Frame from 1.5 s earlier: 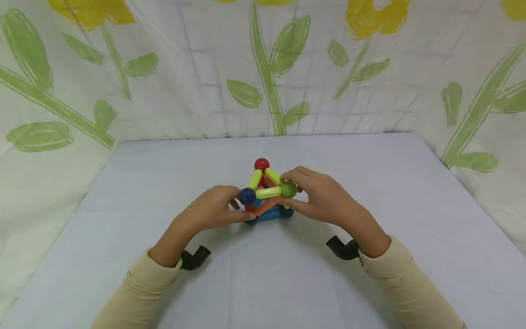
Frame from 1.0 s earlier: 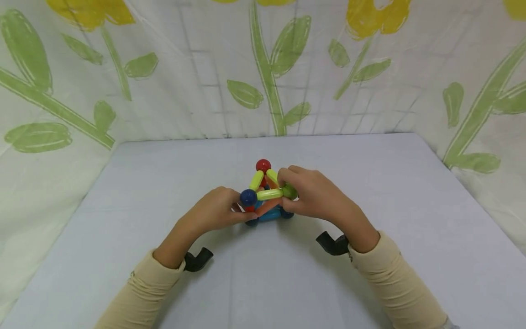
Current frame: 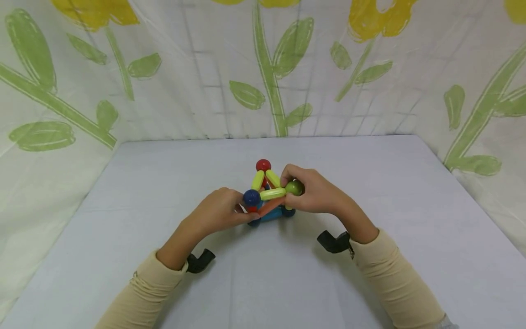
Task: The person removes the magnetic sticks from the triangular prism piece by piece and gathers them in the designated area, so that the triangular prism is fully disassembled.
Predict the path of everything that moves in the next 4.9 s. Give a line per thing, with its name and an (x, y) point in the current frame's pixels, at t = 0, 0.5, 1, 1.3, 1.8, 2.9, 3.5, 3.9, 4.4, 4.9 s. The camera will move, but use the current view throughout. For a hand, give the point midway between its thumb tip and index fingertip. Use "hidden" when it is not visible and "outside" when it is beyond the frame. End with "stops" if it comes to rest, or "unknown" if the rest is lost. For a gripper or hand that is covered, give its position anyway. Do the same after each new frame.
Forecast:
green magnetic ball: (294, 188) (304, 175) (298, 173) stops
short lime magnetic stick: (289, 203) (289, 203) (289, 203) (289, 203) (289, 203) (301, 201) (304, 207) (303, 209) (313, 199) (316, 186)
right hand: (282, 193) (291, 180) (289, 176) (290, 170) (290, 170) (294, 204) (300, 208) (300, 209) (310, 200) (313, 184)

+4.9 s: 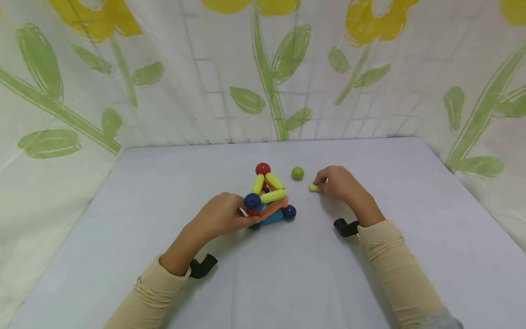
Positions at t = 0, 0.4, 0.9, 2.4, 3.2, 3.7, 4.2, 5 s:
short lime magnetic stick: (275, 181) (275, 181) (275, 182) (318, 196) (316, 192) hidden hidden hidden
short lime magnetic stick: (273, 196) (273, 196) (273, 196) (273, 196) (273, 196) (273, 196) (272, 197) (291, 194)
right hand: (314, 187) (308, 180) (274, 178) (317, 195) (315, 190) (286, 183) (268, 204) (288, 199)

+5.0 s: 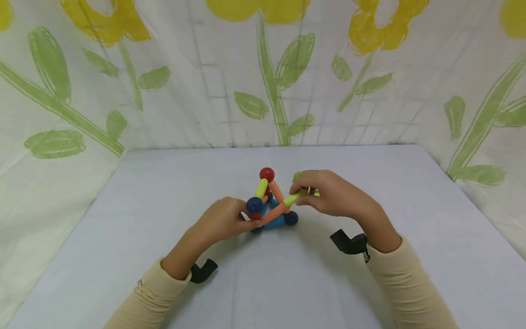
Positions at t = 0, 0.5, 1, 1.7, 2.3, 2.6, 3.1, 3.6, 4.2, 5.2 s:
short lime magnetic stick: (294, 197) (316, 205) stops
short lime magnetic stick: (261, 188) (261, 188) (261, 188) (261, 188) (262, 186) (264, 187) (271, 179) (281, 174) (306, 180) (320, 210)
right hand: (290, 203) (312, 206) (318, 205) (295, 189) (255, 197) (257, 197) (264, 179) (275, 168) (298, 180) (323, 211)

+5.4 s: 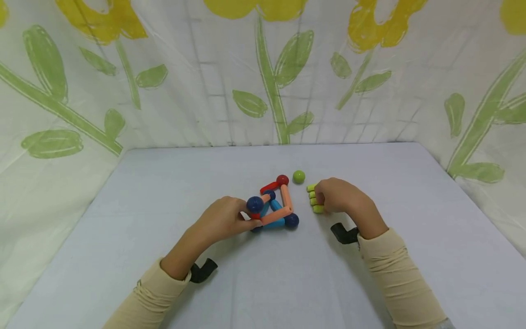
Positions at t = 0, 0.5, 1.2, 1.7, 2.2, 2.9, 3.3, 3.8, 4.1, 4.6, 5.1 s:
short red magnetic stick: (269, 187) (269, 187) (268, 188) (265, 183) (266, 173) (293, 198) (313, 215) (327, 217) stops
right hand: (321, 208) (297, 192) (268, 188) (263, 185) (263, 176) (291, 202) (313, 218) (331, 216) (331, 214) (323, 214) (277, 227)

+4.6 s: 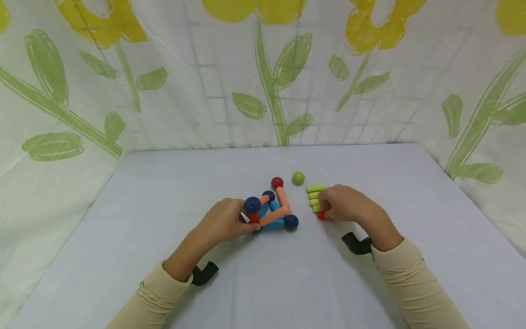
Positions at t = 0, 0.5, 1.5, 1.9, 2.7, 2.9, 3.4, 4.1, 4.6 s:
long orange magnetic stick: (275, 217) (276, 223) (346, 186) (353, 189) stops
red magnetic ball: (277, 183) (277, 183) (277, 183) (277, 183) (277, 183) (277, 183) (275, 182) (314, 168) (311, 176)
right hand: (322, 214) (276, 228) (348, 187) (355, 188) (307, 185) (283, 186) (268, 185) (307, 168) (306, 175)

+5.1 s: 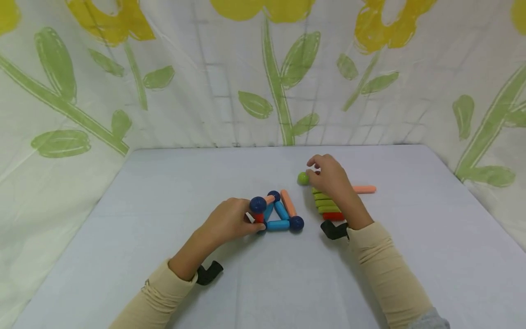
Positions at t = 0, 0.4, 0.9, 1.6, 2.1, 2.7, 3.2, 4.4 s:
long orange magnetic stick: (288, 204) (286, 200) (286, 199) (284, 181) (295, 198) (358, 194) stops
right hand: (304, 170) (276, 199) (278, 200) (279, 190) (294, 200) (359, 197) (360, 196) (250, 208)

